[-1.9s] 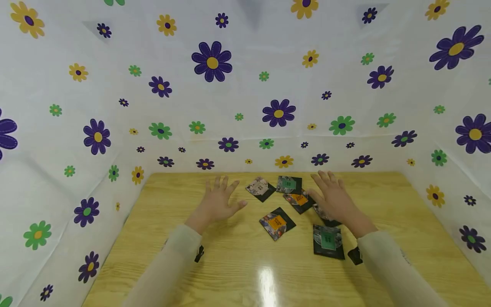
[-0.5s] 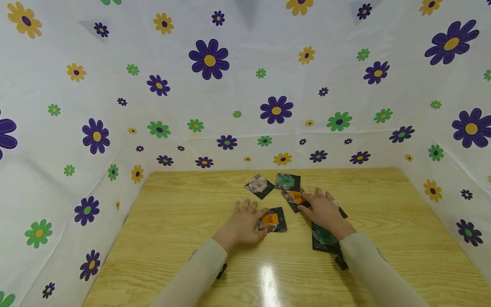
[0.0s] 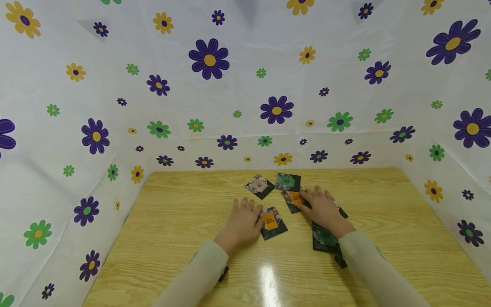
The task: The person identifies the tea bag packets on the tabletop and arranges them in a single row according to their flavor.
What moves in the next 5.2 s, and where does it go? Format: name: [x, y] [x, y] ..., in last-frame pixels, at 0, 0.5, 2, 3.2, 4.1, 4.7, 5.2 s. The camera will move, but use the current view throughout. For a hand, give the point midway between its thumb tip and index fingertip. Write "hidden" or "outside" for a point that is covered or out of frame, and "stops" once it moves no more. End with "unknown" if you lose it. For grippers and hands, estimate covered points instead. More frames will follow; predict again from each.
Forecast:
tea bag packet with orange label: [271, 223] [269, 224] hidden [193, 232] [190, 232] stops
tea bag packet with orange label: [295, 200] [295, 200] [280, 215] [267, 219] [249, 225] [232, 230] [218, 233]
right hand: [299, 197] [297, 199] [278, 213] [265, 218] [248, 224] [230, 228] [217, 230]

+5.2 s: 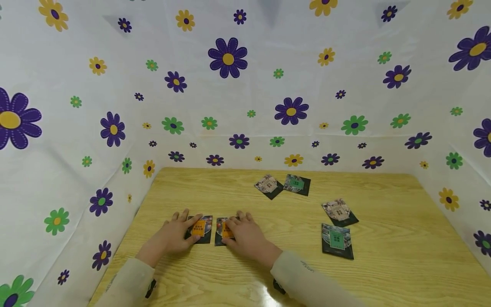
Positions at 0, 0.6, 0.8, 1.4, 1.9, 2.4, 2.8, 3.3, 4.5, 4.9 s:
tea bag packet with green label: [338, 241] [338, 241] [338, 241] [338, 241] [337, 240] [336, 239] [336, 239] [335, 240] [320, 237] [315, 238]

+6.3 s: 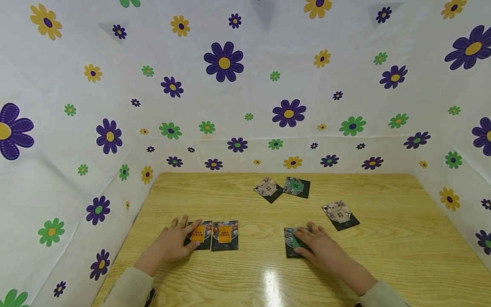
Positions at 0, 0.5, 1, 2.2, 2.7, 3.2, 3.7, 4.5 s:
tea bag packet with green label: [298, 243] [292, 244] [286, 245] [271, 243] [266, 241] [260, 238] [256, 236] [254, 235]
right hand: [293, 238] [287, 240] [282, 240] [267, 239] [262, 237] [256, 233] [253, 232] [258, 221]

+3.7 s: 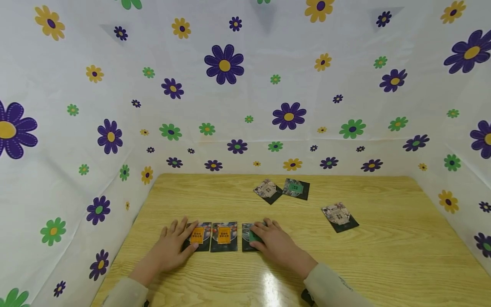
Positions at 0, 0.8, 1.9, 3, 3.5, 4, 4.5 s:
tea bag packet with green label: [296, 188] [296, 188] [295, 189] [298, 193] [298, 199] [298, 206] [297, 210]
right hand: [252, 233] [258, 223] [299, 188] [296, 189] [296, 195] [295, 202] [295, 207]

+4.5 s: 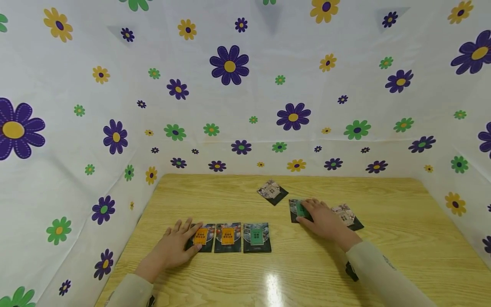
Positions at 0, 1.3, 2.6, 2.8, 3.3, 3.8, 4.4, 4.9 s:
tea bag packet with green label: [302, 211] [293, 223] [288, 231] [287, 232] [285, 233] stops
right hand: [299, 208] [293, 219] [288, 227] [286, 227] [285, 229] [283, 230] [286, 227] [316, 212]

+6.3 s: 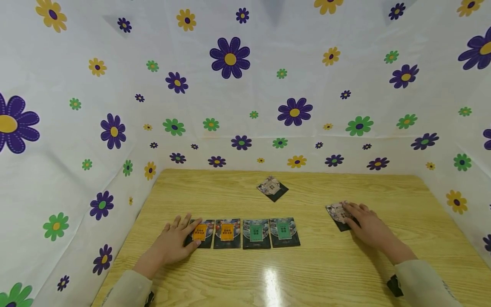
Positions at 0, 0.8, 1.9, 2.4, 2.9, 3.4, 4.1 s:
tea bag packet with beige label: [343, 216] [338, 218] [328, 224] [324, 227] [320, 230] [317, 231] [314, 230]
right hand: [342, 211] [336, 213] [325, 218] [321, 221] [317, 224] [314, 224] [312, 224]

